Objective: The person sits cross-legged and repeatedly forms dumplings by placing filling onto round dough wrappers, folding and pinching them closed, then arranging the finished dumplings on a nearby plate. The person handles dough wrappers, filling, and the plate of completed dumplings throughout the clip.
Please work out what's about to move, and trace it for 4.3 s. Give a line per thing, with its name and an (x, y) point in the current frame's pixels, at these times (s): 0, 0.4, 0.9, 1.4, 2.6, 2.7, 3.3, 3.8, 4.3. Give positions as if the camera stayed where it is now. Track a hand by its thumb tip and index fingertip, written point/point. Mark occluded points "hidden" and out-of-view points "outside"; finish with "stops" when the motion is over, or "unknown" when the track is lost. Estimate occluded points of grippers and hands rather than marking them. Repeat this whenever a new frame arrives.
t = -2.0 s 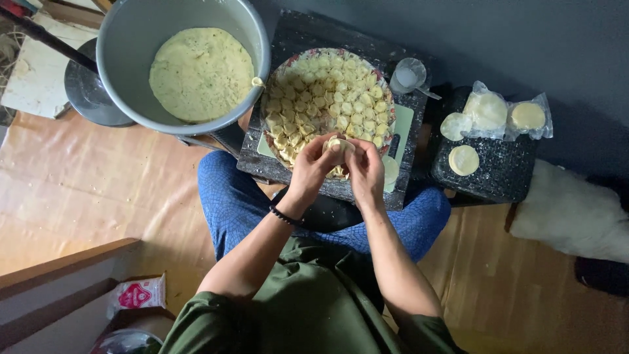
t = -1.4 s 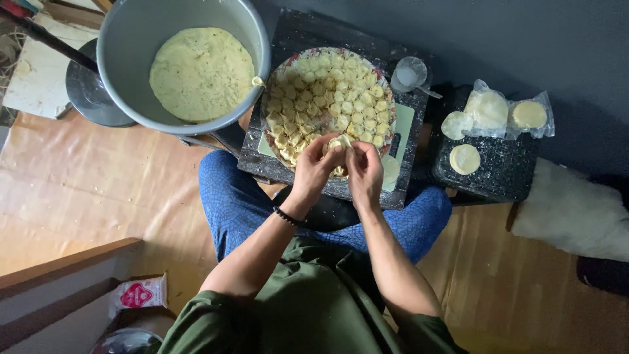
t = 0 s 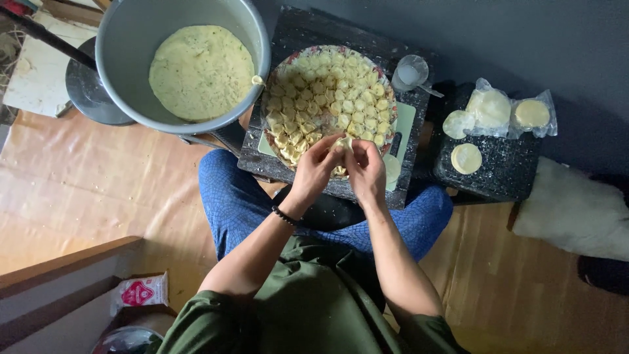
round dough wrapper: (343, 145) (340, 146) (340, 151) (342, 149) (350, 154) (351, 155) (347, 156) (351, 165) (345, 159)
left hand: (344, 147)/(345, 131) (344, 147)/(340, 134) (339, 146)/(338, 133) (352, 152)/(351, 137) (363, 169)/(361, 134) (365, 174)/(363, 132) (376, 161)/(369, 147) (380, 181)/(370, 165) (375, 173)/(359, 160)
right hand: (348, 149)/(351, 144) (351, 150)/(350, 143) (355, 155)/(354, 142) (353, 150)/(354, 144) (363, 151)/(362, 142) (363, 154)/(363, 144) (362, 155)/(350, 143) (367, 155)/(351, 141) (356, 157)/(348, 145)

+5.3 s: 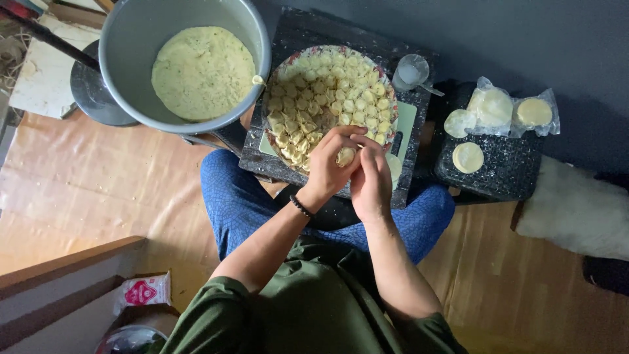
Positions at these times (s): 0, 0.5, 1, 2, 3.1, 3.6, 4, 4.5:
round dough wrapper: (345, 156) (346, 151) (347, 158) (338, 154) hidden (339, 127) (330, 122) hidden
left hand: (371, 149)/(358, 150) (370, 156)/(363, 147) (376, 175)/(364, 160) (365, 161)/(356, 155) (352, 166)/(344, 141) (319, 158)/(317, 139) (310, 153)/(313, 145) (308, 136)/(313, 129)
right hand: (367, 147)/(358, 133) (362, 148)/(353, 133) (360, 148)/(347, 137) (353, 152)/(339, 137) (345, 166)/(342, 165) (334, 136)/(332, 123) (334, 137)/(330, 131) (317, 124)/(309, 114)

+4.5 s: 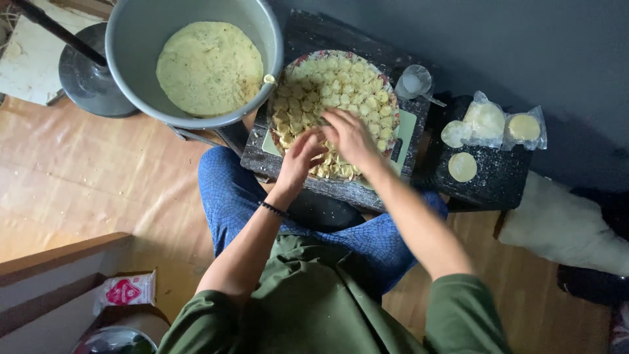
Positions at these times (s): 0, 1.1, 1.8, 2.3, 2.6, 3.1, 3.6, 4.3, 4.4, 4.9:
round dough wrapper: (400, 171) (400, 171) (400, 171) (394, 173) (410, 168) (391, 169) (378, 165) (375, 161) (376, 159) (366, 163)
left hand: (316, 136)/(319, 130) (392, 161)/(406, 148) (360, 159)/(369, 159) (367, 194)/(374, 185) (370, 176)/(370, 166) (372, 157)/(371, 159) (363, 155)/(359, 149) (359, 158)/(358, 156) (356, 155)/(356, 153) (357, 155)/(355, 150)
right hand: (322, 125)/(315, 115) (390, 144)/(389, 129) (393, 165)/(396, 158) (382, 173)/(384, 174) (402, 170)/(407, 166) (374, 167)/(375, 161) (373, 160)/(368, 157) (373, 153)/(372, 153) (363, 155)/(364, 151) (361, 158)/(360, 158)

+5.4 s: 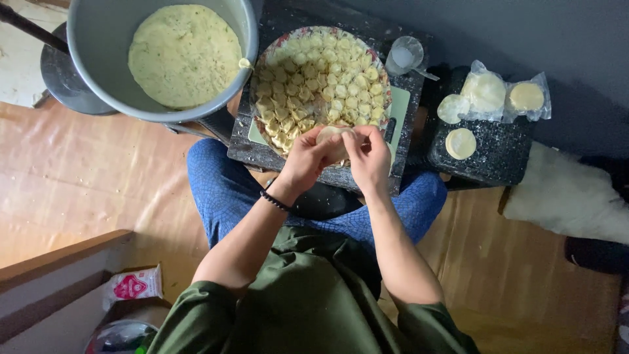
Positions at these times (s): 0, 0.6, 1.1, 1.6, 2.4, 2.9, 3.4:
round dough wrapper: (335, 141) (342, 136) (330, 143) (323, 130) (329, 121) (351, 102) (322, 71)
metal spoon: (422, 72) (422, 72) (422, 72) (414, 70) (430, 64) (388, 104) (379, 122)
left hand: (344, 132)/(346, 127) (344, 131)/(346, 127) (349, 138)/(351, 135) (327, 133)/(329, 122) (334, 117)/(333, 109) (356, 95)/(362, 98) (322, 70)/(328, 58)
right hand: (344, 132)/(353, 132) (343, 143)/(343, 127) (336, 138)/(330, 115) (411, 67)/(429, 69) (445, 73)/(444, 75) (415, 119)/(411, 122) (391, 148)/(387, 148)

